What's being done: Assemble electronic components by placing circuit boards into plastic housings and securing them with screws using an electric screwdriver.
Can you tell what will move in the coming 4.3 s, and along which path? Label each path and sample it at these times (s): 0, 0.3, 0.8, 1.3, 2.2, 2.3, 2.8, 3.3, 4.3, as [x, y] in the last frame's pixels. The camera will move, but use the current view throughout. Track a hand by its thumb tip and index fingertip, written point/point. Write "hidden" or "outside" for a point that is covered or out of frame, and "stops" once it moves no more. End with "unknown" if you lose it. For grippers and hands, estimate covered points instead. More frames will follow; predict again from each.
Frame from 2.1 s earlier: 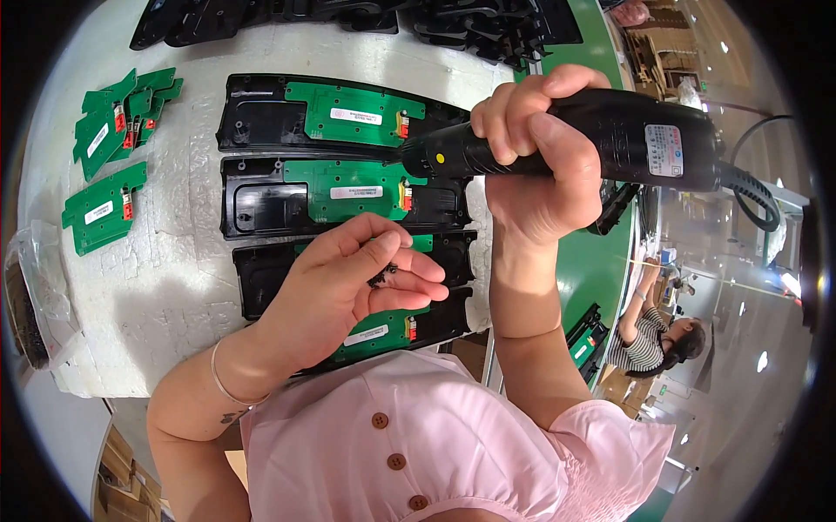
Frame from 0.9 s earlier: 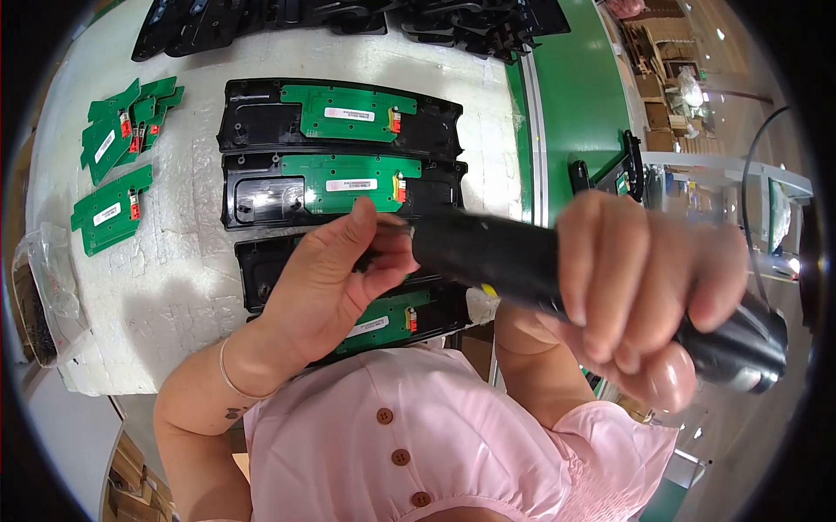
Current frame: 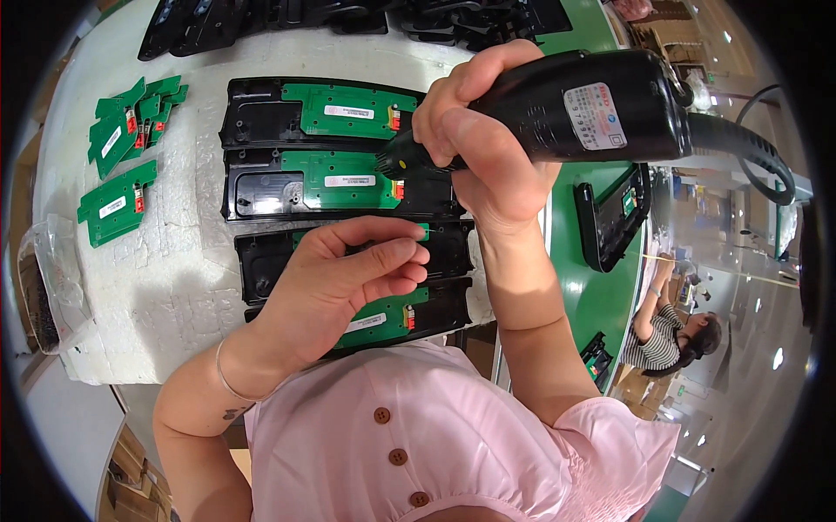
black electric screwdriver: [538, 115] [606, 256] [619, 301] [626, 303] [554, 69] [545, 63] [524, 44] [627, 269] [578, 131]
left hand: [403, 239]/[416, 234] [377, 227]/[392, 216] [389, 225]/[411, 220] [387, 217]/[405, 210] [381, 239]/[417, 240] [379, 242]/[411, 249] [384, 244]/[400, 230] [358, 208]/[386, 204] [412, 256]/[419, 267]
right hand: [455, 116]/[468, 78] [668, 302]/[715, 253] [678, 375]/[720, 329] [680, 376]/[721, 335] [508, 35]/[525, 12] [499, 31]/[514, 11] [461, 27]/[479, 8] [685, 351]/[743, 294] [538, 118]/[542, 88]

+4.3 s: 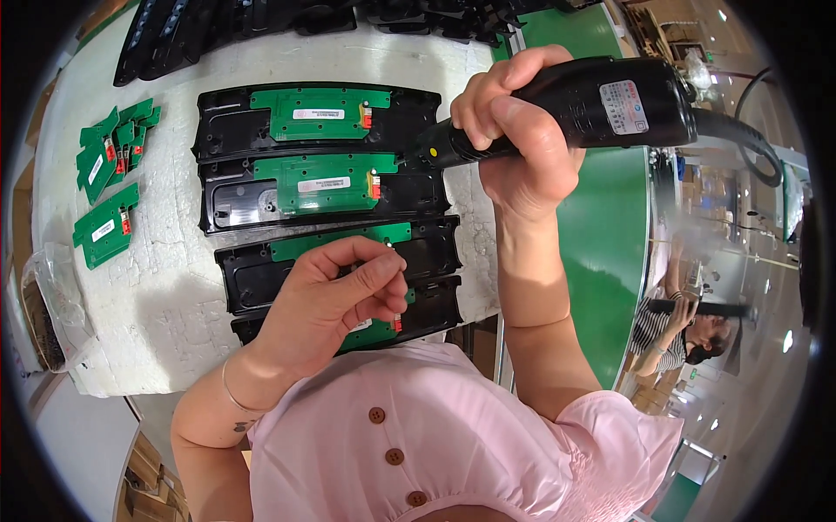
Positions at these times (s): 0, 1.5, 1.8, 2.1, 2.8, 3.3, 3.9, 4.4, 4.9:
black electric screwdriver: [555, 114] [538, 176] [525, 166] [519, 163] [562, 324] [538, 333] [471, 159] [487, 412] [440, 350]
handful of small black screws: hidden [367, 310] [358, 308] [349, 306] [329, 300] [345, 297] hidden hidden [316, 299]
left hand: [386, 260]/[395, 271] [366, 274]/[398, 267] [357, 269]/[375, 263] [346, 266]/[364, 249] [323, 254]/[344, 244] [330, 250]/[374, 251] [331, 283]/[360, 273] [291, 255]/[311, 240] [278, 245]/[343, 248]
right hand: [508, 103]/[510, 69] [474, 170]/[481, 113] [433, 173]/[452, 125] [434, 173]/[440, 105] [602, 359]/[665, 291] [516, 375]/[591, 288] [360, 178]/[367, 132] [562, 520]/[705, 479] [408, 351]/[486, 250]

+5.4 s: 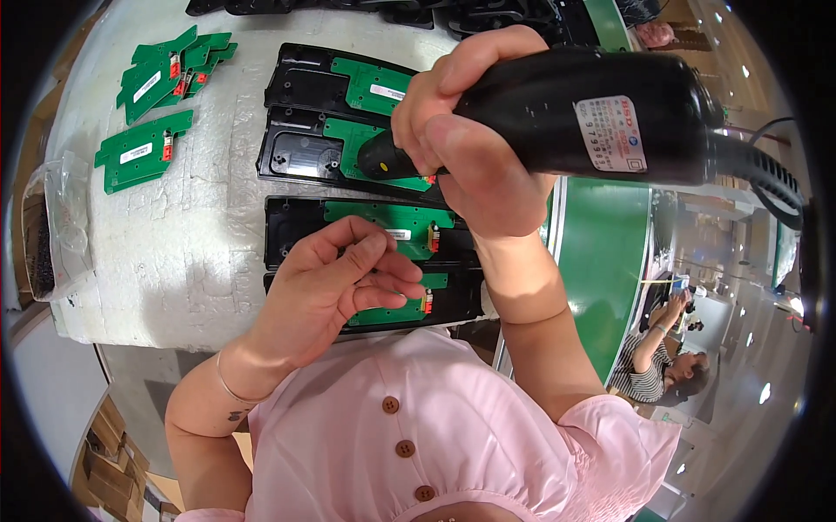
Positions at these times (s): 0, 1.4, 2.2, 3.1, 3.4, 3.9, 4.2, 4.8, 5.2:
black electric screwdriver: [542, 120] [490, 14] [476, 7] [580, 255] [559, 229] [551, 232] [591, 342] [594, 296] [558, 198]
handful of small black screws: [370, 273] [360, 264] hidden [375, 309] [372, 323] [377, 315] [379, 310] [384, 300] hidden
left hand: [372, 237]/[392, 243] [359, 224]/[393, 220] [334, 213]/[364, 210] [372, 270]/[413, 268] [376, 285]/[392, 300] [371, 285]/[389, 274] [360, 264]/[382, 252] [381, 252]/[424, 250] [381, 285]/[398, 288]
right hand: [435, 120]/[452, 62] outside [362, 7]/outside [546, 240]/[574, 173] [498, 223]/[512, 160] [448, 222]/[469, 180] [658, 442]/[713, 388] [574, 330]/[618, 263] [492, 188]/[504, 135]

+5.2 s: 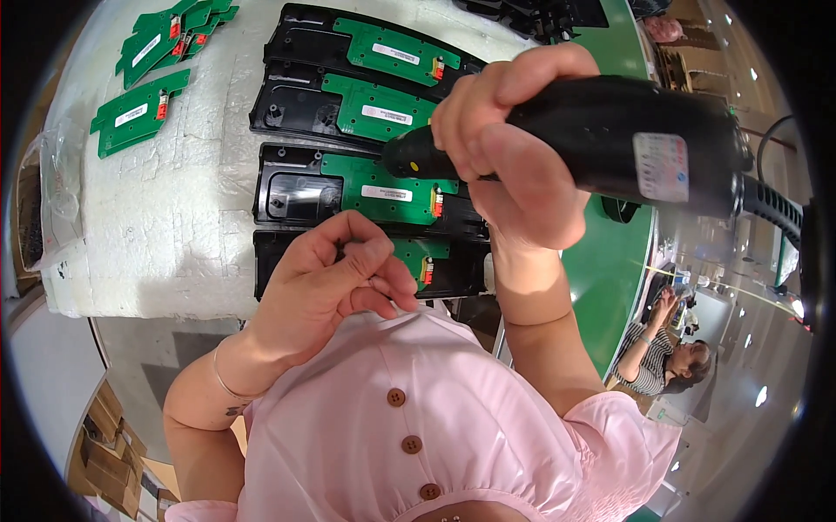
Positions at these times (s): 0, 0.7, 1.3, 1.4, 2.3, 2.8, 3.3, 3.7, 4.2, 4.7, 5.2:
black electric screwdriver: [568, 137] [616, 287] [583, 224] [541, 115] [611, 250] [578, 332] [544, 223] [553, 254] [577, 367] [576, 255] [571, 252]
handful of small black screws: hidden hidden [352, 260] [350, 269] [359, 278] [364, 283] [359, 316] [367, 317] [378, 317] [388, 317] [386, 309]
left hand: [375, 244]/[394, 249] [342, 210]/[359, 200] [337, 206]/[398, 211] [350, 225]/[395, 222] [324, 223]/[347, 210] [344, 243]/[397, 240] [354, 273]/[381, 283] [345, 264]/[363, 260] [361, 245]/[388, 256] [390, 276]/[416, 285] [385, 260]/[406, 261]
right hand: [496, 125]/[507, 70] [667, 402]/[742, 328] [541, 256]/[624, 112] [429, 116]/[446, 7] [619, 295]/[697, 178] [612, 440]/[699, 370] [462, 211]/[482, 141] [449, 237]/[485, 176] [591, 479]/[659, 437] [537, 247]/[560, 180] [486, 238]/[517, 194]

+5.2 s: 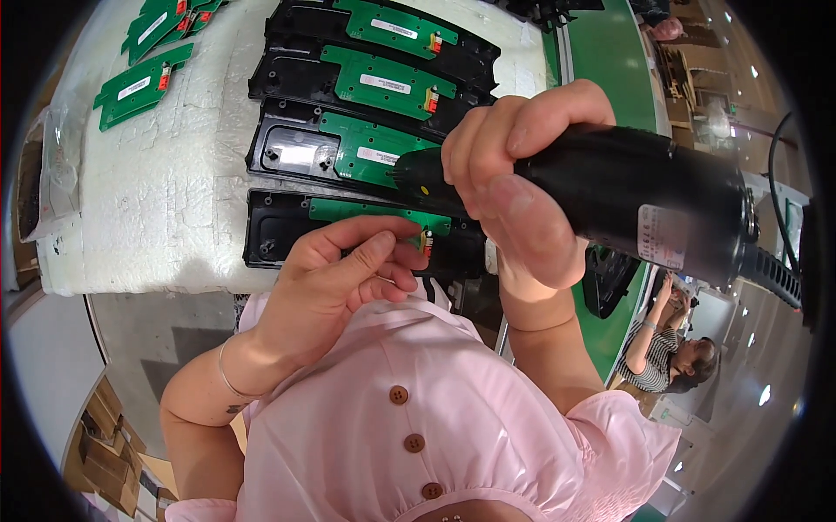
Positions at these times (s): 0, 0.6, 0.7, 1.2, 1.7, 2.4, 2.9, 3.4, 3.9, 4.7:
black electric screwdriver: [581, 185] [631, 305] [630, 300] [636, 187] [615, 132] [635, 136] [647, 245] [608, 97] [602, 77] [643, 209]
handful of small black screws: [384, 278] [389, 298] [389, 301] [393, 314] [408, 272] [415, 242] [421, 214] [425, 244] [430, 245] [438, 247]
left hand: [384, 223]/[405, 227] [400, 203]/[412, 215] [401, 203]/[416, 220] [409, 283]/[436, 294] [445, 271]/[457, 277] [426, 192]/[438, 186] [415, 161]/[448, 175] [432, 204]/[454, 220] [434, 198]/[444, 199] [440, 191]/[475, 215]
right hand: [489, 174]/[519, 126] [670, 416]/[725, 360] [675, 408]/[726, 358] [631, 185]/[643, 106] [588, 118]/[591, 67] [575, 133]/[614, 96] [724, 323]/[763, 271] [578, 81]/[576, 39] [561, 60]/[564, 24] [622, 216]/[658, 166]

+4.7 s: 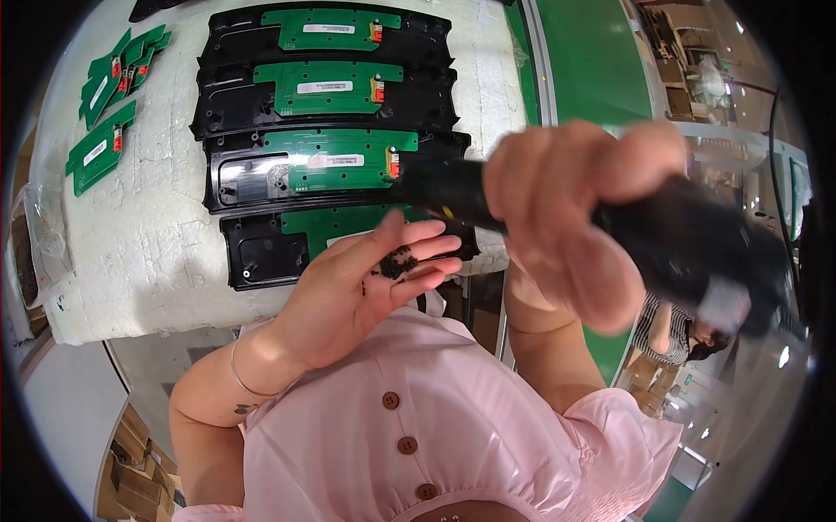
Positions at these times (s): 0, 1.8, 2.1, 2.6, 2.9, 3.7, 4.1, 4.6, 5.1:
black electric screwdriver: [604, 222] [598, 109] [590, 96] [632, 283] [625, 290] [597, 252] [596, 247] [562, 253] [557, 353]
handful of small black screws: [396, 264] [391, 265] [395, 263] [403, 261] [408, 259] hidden hidden hidden [345, 290]
left hand: [387, 206]/[437, 222] [396, 229]/[421, 234] [401, 229]/[412, 219] [386, 197]/[409, 200] [396, 209]/[440, 219] [397, 239]/[409, 237] [383, 244]/[397, 245] [371, 290]/[390, 288] [336, 250]/[366, 246]
right hand: [574, 233]/[623, 158] [572, 96]/[570, 49] [544, 85]/[547, 49] [698, 386]/[746, 322] [659, 367]/[715, 309] [561, 251]/[585, 199] [564, 246]/[588, 190] [507, 253]/[526, 177] [575, 435]/[642, 366]

